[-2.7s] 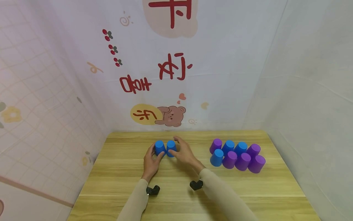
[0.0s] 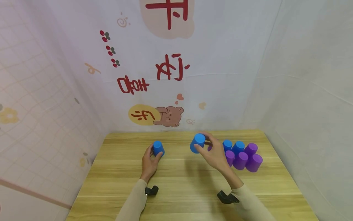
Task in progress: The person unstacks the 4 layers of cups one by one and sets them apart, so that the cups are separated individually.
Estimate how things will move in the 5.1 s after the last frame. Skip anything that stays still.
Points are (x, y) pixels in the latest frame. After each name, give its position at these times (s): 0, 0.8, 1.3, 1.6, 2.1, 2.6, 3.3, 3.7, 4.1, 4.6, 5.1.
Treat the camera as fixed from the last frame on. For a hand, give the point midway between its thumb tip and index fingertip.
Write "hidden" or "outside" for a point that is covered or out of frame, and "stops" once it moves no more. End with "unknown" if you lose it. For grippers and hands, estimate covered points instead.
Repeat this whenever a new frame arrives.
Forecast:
blue plastic cup: (198, 143) (225, 148) (242, 155) (256, 160) (266, 165) (262, 172) (260, 175) stops
blue plastic cup: (158, 149) (158, 149) (158, 149) (158, 149) (158, 149) (158, 149) (158, 149) (158, 149) (159, 148) (164, 146) (180, 148)
left hand: (157, 149) (157, 149) (157, 149) (157, 149) (157, 149) (157, 149) (157, 149) (157, 149) (157, 149) (163, 145) (179, 147)
right hand: (197, 141) (226, 146) (245, 153) (259, 158) (269, 163) (265, 170) (262, 173) stops

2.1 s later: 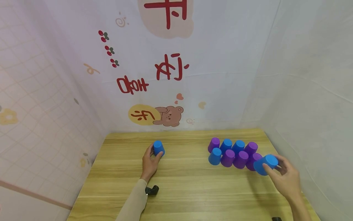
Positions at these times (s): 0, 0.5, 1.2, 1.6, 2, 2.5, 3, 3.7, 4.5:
blue plastic cup: (266, 165) (263, 171) (261, 174) stops
blue plastic cup: (159, 148) (159, 148) (159, 148) (159, 148) (159, 148) (164, 146) (180, 147) (212, 161) (238, 172)
left hand: (157, 149) (157, 149) (157, 149) (157, 149) (157, 149) (163, 145) (179, 147) (214, 161) (241, 172)
right hand: (269, 162) (265, 169) (263, 172) stops

